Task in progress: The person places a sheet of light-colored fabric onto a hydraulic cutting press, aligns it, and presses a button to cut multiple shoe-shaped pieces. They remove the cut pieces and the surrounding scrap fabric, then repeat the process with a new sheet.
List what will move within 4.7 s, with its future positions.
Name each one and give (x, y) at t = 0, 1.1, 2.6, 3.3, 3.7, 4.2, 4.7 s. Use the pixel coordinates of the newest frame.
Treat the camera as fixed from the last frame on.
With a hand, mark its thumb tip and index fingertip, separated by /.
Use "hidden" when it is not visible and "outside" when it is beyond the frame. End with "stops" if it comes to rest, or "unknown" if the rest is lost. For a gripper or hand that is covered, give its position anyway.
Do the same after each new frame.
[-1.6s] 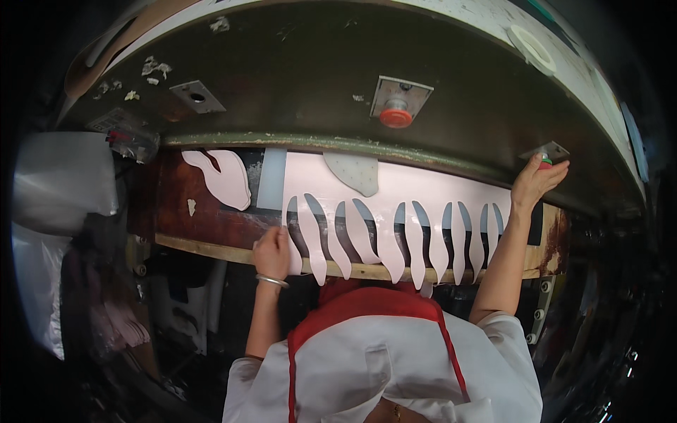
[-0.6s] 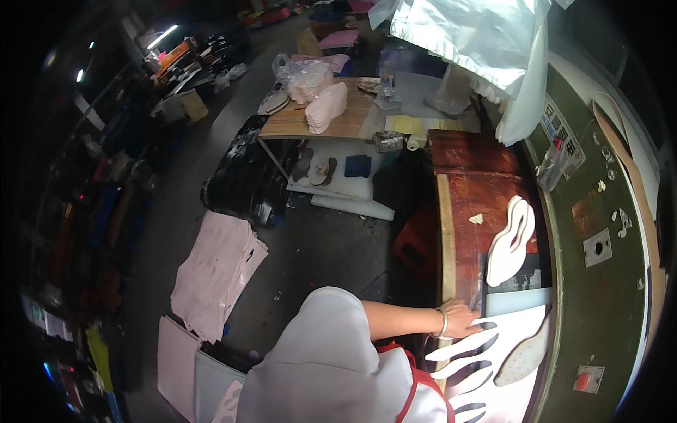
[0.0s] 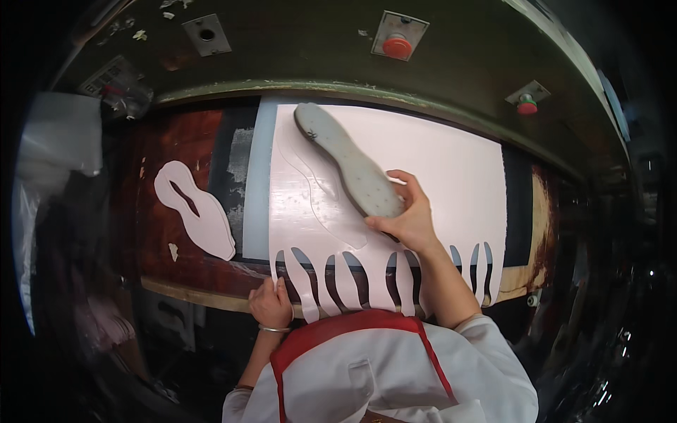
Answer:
grey shoe-shaped cutting die: (347, 161) hidden (490, 142) (517, 79) (517, 79) (517, 79) (504, 86)
pink fabric sheet with cut-outs: (389, 206) (430, 132) (439, 178) (446, 141) (458, 110) (462, 92) (470, 140)
wooden sliding press table with white cutting board: (344, 211) (418, 146) (414, 187) (431, 152) (454, 116) (456, 102) (454, 145)
left hand: (281, 281)/(277, 291) (295, 164)/(294, 177) (302, 276)/(300, 281) (292, 187)/(287, 202) (273, 112)/(272, 139) (259, 152)/(270, 176) (288, 236)/(286, 237)
right hand: (370, 223)/(390, 175) (530, 63)/(565, 60) (496, 207)/(529, 172) (569, 41)/(601, 54) (567, 72)/(592, 73) (577, 126)/(578, 127) (514, 153)/(537, 114)

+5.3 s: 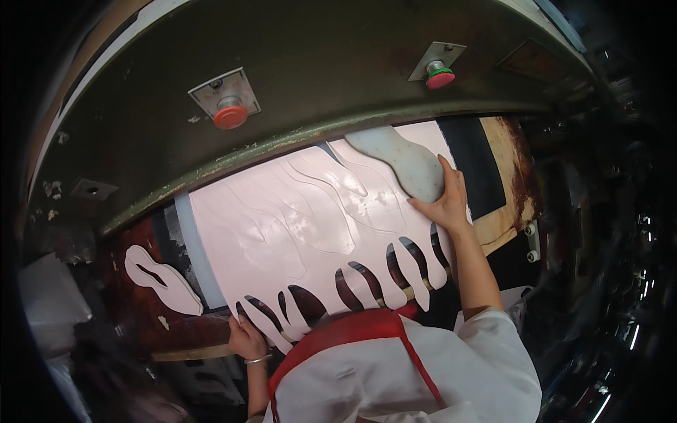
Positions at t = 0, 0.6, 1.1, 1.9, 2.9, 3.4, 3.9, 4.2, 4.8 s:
grey shoe-shaped cutting die: (400, 159) hidden hidden (301, 41) (409, 12) stops
pink fabric sheet with cut-outs: (326, 222) (336, 200) (329, 166) (266, 98) (256, 136) (250, 140) (250, 140) (254, 151) (260, 140)
pink shoe-shaped piece: hidden hidden hidden (312, 69) (230, 76) (105, 195) (105, 195) hidden hidden
pink shoe-shaped piece: (365, 196) (365, 196) (365, 196) (365, 196) (365, 196) (365, 196) (262, 125) (56, 96) (76, 180)
wooden sliding press table with white cutting board: (312, 233) (339, 217) (322, 169) (245, 138) stops
left hand: (240, 315)/(239, 312) (211, 256)/(211, 263) (177, 246)/(183, 253) (159, 221)/(160, 219) (241, 31)/(248, 34) (255, 89)/(244, 66) (234, 97)/(247, 69) (60, 80)/(69, 74) (206, 134)/(209, 101)
right hand: (416, 199)/(440, 156) (363, 72)/(417, 30) (415, 101)/(423, 109) (331, 82)/(335, 51) (294, 68)/(299, 50) (291, 82)/(276, 55) (288, 80)/(272, 60) (290, 77)/(282, 54) (223, 106)/(225, 85)

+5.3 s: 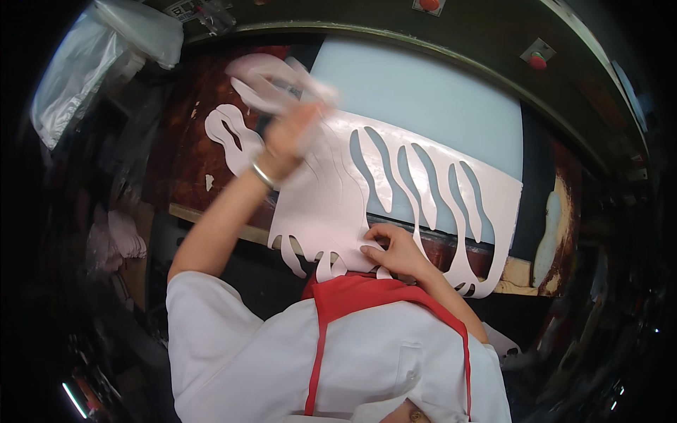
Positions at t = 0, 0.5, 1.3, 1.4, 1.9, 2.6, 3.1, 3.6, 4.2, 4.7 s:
pink fabric sheet with cut-outs: (394, 206) (399, 198) (398, 211) (397, 210) (404, 209) (320, 272) (217, 377) (283, 395) stops
pink shoe-shaped piece: (275, 85) (235, 150) hidden hidden hidden hidden hidden hidden hidden hidden
pink shoe-shaped piece: (333, 190) (323, 166) (232, 155) (230, 154) (223, 162) (223, 162) hidden hidden hidden hidden
left hand: (309, 136)/(322, 114) (328, 188)/(334, 170) (244, 184)/(254, 161) (245, 192)/(254, 162) (290, 238)/(270, 221) (243, 374)/(239, 367) outside (378, 392)/(382, 388) (278, 394)/(277, 392) (214, 318)/(214, 312)
right hand: (370, 245)/(371, 237) (367, 231)/(364, 232) (434, 241)/(433, 232) (441, 242)/(441, 233) (517, 248)/(525, 247) (435, 273)/(431, 265) outside outside (280, 387)/(277, 378) (212, 317)/(212, 308)

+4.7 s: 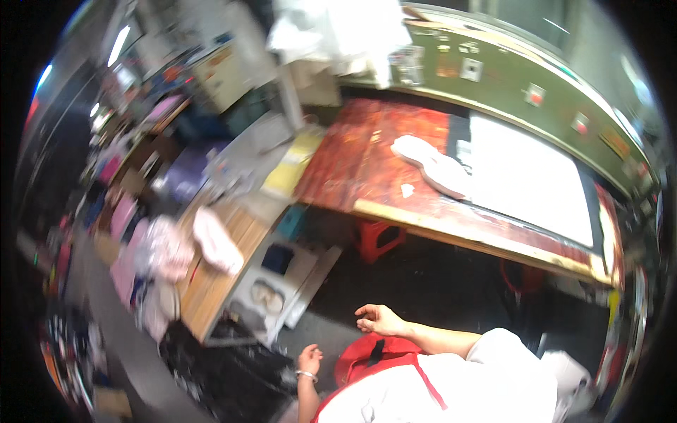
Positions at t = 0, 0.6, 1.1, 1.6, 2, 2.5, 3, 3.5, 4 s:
stack of pink shoe-shaped pieces: (434, 166) (434, 166) (425, 175) (422, 142) (401, 142) (390, 128) (273, 192) (259, 211) (249, 235)
left hand: (317, 350)/(317, 345) (407, 176)/(415, 168) (431, 173)/(427, 168) (411, 147)/(409, 140) (406, 160)/(384, 135) (385, 148)/(370, 132) (286, 203)/(287, 195) (207, 221)/(203, 216) (211, 272)/(211, 270)
right hand: (358, 321)/(356, 315) (439, 204)/(438, 204) (428, 185)/(423, 188) (421, 166)/(437, 160) (405, 145)/(419, 136) (412, 142)/(396, 140) (291, 197)/(282, 166) (262, 214)/(273, 209) (256, 245)/(264, 244)

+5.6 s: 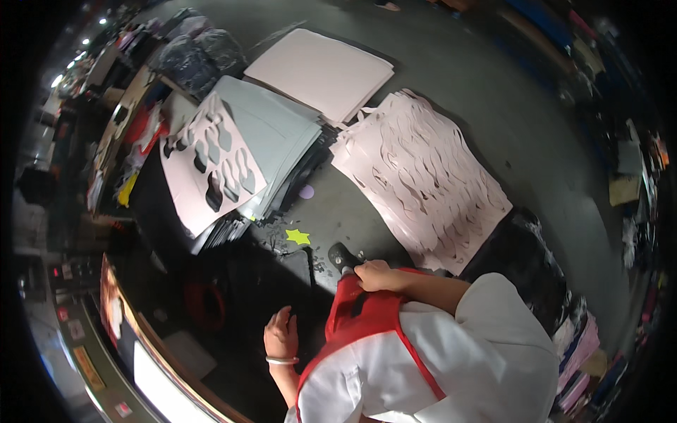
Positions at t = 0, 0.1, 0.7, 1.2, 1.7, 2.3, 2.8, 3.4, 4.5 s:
plain pink fabric sheet: (319, 72) (319, 72) (319, 72) (319, 72) (317, 88) (325, 76) (301, 43) (304, 83) (132, 272)
left hand: (293, 319)/(290, 311) (285, 285)/(282, 276) (303, 168)/(305, 161) (324, 128)/(329, 130) (324, 137)/(324, 139) (317, 111)/(318, 114) (282, 74)/(284, 78) (371, 76)/(373, 80) (254, 360)/(251, 352)
right hand: (360, 284)/(363, 276) (355, 267)/(361, 261) (358, 207)/(365, 207) (328, 215)/(354, 215) (310, 213)/(336, 221) (321, 211)/(345, 219) (341, 188)/(356, 189) (400, 73)/(385, 83) (56, 324)/(57, 314)

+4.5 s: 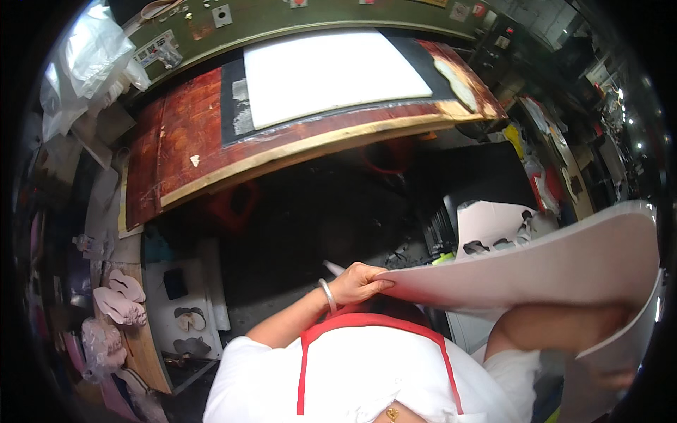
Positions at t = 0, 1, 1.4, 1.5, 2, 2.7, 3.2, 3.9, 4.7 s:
grey shoe-shaped cutting die: (456, 84) (456, 84) (456, 84) (456, 84) (455, 80) (368, 28) (257, 35) outside outside
plain pink fabric sheet: (540, 275) (342, 78) (334, 81) (333, 81) (331, 71) stops
wooden sliding press table with white cutting board: (301, 106) (301, 106) (301, 106) (301, 106) (301, 106) (301, 106) (301, 106) (313, 90) (284, 72)
left hand: (387, 284)/(393, 283) (236, 99)/(242, 105) (300, 122)/(292, 103) (305, 124)/(295, 105) (329, 101)/(319, 85) (273, 125)/(262, 110) (276, 125)/(264, 110) (262, 96)/(259, 96) (276, 59)/(274, 64)
right hand: (614, 206)/(607, 195) (415, 65)/(418, 67) (456, 108)/(466, 101) (466, 118)/(478, 110) (465, 115)/(476, 101) (407, 87)/(416, 72) (277, 110)/(287, 84) (380, 16)/(405, 13) (362, 58)/(358, 66)

